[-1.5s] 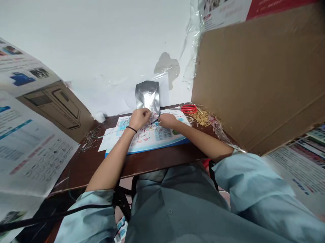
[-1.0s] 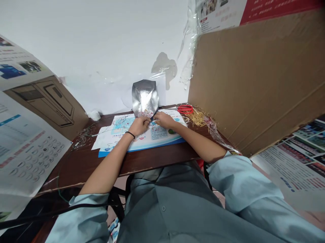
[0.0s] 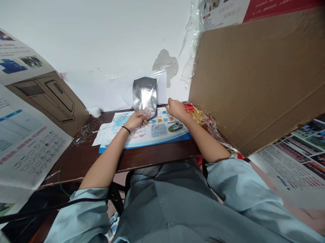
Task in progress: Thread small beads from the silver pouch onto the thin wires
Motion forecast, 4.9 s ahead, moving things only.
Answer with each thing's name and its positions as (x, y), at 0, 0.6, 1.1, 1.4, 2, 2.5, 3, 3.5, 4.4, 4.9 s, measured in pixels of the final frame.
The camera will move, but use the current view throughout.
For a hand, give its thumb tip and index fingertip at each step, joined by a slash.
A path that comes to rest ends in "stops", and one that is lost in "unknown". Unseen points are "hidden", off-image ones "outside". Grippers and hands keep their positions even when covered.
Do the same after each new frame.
thin beading wire: (157, 111) (158, 113) (156, 112) (160, 115) (153, 117) (156, 112) (160, 108) (157, 113) (152, 119) (153, 119)
left hand: (149, 116)/(148, 120) (154, 118)/(155, 122) (143, 111)/(146, 116) (152, 117)/(151, 118) (155, 119)/(151, 117) (153, 112)/(152, 110) (151, 113)/(152, 116) (155, 118)/(151, 118) (152, 119)/(149, 120) (151, 120)/(149, 119)
right hand: (170, 106)/(168, 105) (160, 111)/(159, 114) (166, 109)/(166, 112) (170, 114)/(170, 115) (153, 119)/(149, 121) (157, 112)/(155, 115) (161, 108)/(159, 110) (158, 112)/(157, 115) (154, 117)/(152, 121) (155, 117)/(153, 121)

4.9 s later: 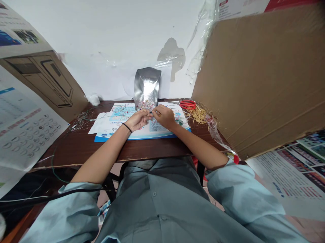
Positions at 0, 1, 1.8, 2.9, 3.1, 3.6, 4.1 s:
thin beading wire: (152, 113) (151, 114) (151, 115) (153, 110) (151, 111) (157, 105) (158, 104)
left hand: (151, 114)/(148, 112) (154, 113)/(149, 115) (155, 113)/(149, 116) (148, 106)/(143, 110) (155, 111)/(148, 115) (151, 108)/(152, 108) (153, 105)/(154, 105)
right hand: (155, 111)/(152, 115) (153, 112)/(152, 117) (152, 113)/(150, 116) (165, 113)/(161, 111) (151, 116)/(148, 111) (158, 107)/(157, 110) (160, 106)/(158, 109)

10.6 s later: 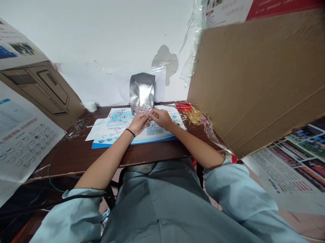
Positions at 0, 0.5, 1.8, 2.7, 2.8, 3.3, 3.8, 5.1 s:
thin beading wire: (149, 114) (149, 114) (151, 113) (153, 110) (154, 109) (152, 113) stops
left hand: (154, 111)/(148, 118) (152, 110)/(146, 116) (152, 111)/(149, 116) (148, 110)/(146, 110) (150, 110)/(149, 111) (152, 116)/(151, 113) (152, 115)/(149, 115) (154, 115)/(149, 120)
right hand: (150, 115)/(149, 117) (151, 115)/(150, 117) (151, 114)/(151, 117) (154, 112)/(153, 114) (155, 110)/(153, 113) (153, 112)/(150, 114) stops

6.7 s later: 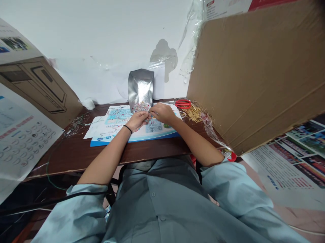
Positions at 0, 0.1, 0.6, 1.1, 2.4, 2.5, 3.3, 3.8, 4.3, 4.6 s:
thin beading wire: (149, 112) (149, 112) (149, 112) (145, 110) (152, 105) (153, 104) (153, 106) (151, 111) stops
left hand: (153, 112)/(149, 117) (153, 112)/(149, 117) (154, 112)/(148, 115) (135, 102)/(131, 107) (147, 106)/(144, 108) (148, 107)/(147, 105) (152, 112)/(149, 110) (150, 112)/(148, 111) stops
right hand: (153, 111)/(151, 115) (152, 112)/(150, 115) (150, 114)/(148, 115) (155, 111)/(155, 113) (152, 106)/(152, 109) (154, 104)/(153, 107) (153, 106)/(151, 107) (153, 110)/(152, 112) stops

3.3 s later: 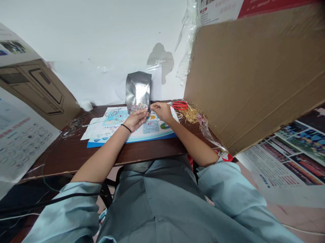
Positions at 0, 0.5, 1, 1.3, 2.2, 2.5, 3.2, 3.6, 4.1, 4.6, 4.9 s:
thin beading wire: (150, 108) (148, 112) (147, 113) (147, 112) (146, 113) (146, 114) (139, 113) (144, 112) (156, 101) (151, 104) (150, 112)
left hand: (149, 114)/(146, 111) (148, 113)/(145, 113) (147, 112)/(145, 113) (148, 111)/(145, 113) (150, 112)/(145, 114) (150, 112)/(144, 116) (124, 96)/(123, 106) (148, 111)/(141, 115) (144, 107)/(142, 110) (146, 112)/(145, 112) (144, 112)/(144, 112)
right hand: (150, 107)/(148, 109) (150, 112)/(149, 114) (148, 112)/(149, 114) (148, 112)/(149, 114) (148, 113)/(147, 116) (147, 115)/(145, 116) (151, 118)/(153, 120) (144, 116)/(143, 113) (159, 97)/(156, 99) (152, 106)/(152, 108) (152, 113)/(150, 116)

